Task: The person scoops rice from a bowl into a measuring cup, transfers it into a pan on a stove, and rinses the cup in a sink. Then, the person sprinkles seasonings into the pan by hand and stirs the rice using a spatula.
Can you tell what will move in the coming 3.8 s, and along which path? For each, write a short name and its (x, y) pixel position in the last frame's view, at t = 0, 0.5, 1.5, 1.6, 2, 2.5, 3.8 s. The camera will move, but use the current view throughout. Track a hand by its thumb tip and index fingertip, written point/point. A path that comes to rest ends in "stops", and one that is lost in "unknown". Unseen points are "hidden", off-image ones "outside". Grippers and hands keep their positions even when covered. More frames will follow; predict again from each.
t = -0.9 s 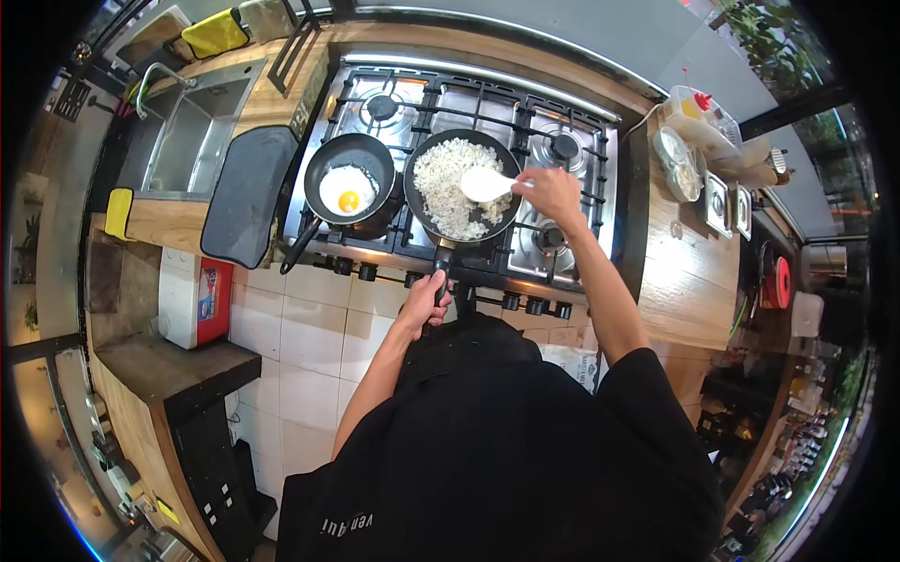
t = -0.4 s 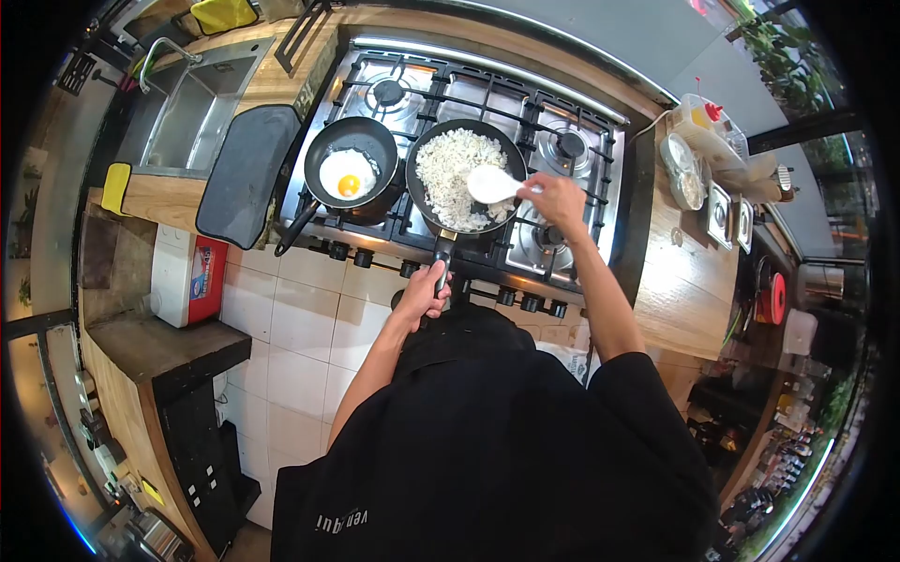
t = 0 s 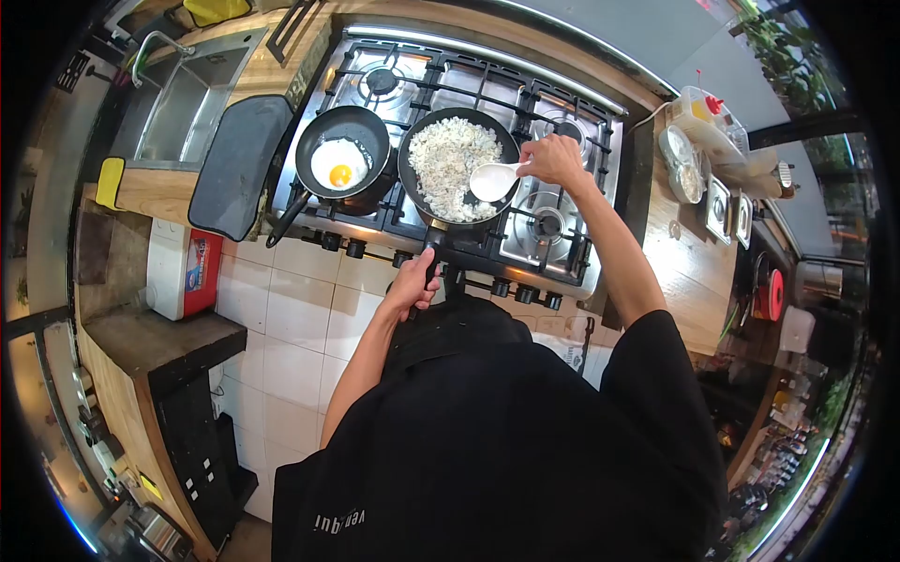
large black frying pan with rice: (457, 167) (457, 168) (455, 167) (455, 166) (458, 165) (464, 162) (468, 152)
white plastic rice spatula: (498, 180) (492, 186) (485, 187) (486, 181) (483, 193) (515, 172) (478, 171)
left hand: (430, 247)/(436, 274) (431, 248)/(436, 274) (431, 248)/(437, 275) (431, 248)/(437, 274) (432, 249)/(437, 275) (447, 247)/(456, 270) (443, 256)/(449, 275)
right hand: (521, 173)/(530, 163) (513, 176)/(526, 163) (511, 174)/(518, 169) (512, 172)/(519, 167) (511, 186)/(521, 180) (542, 195)/(551, 193) (519, 177)/(517, 181)

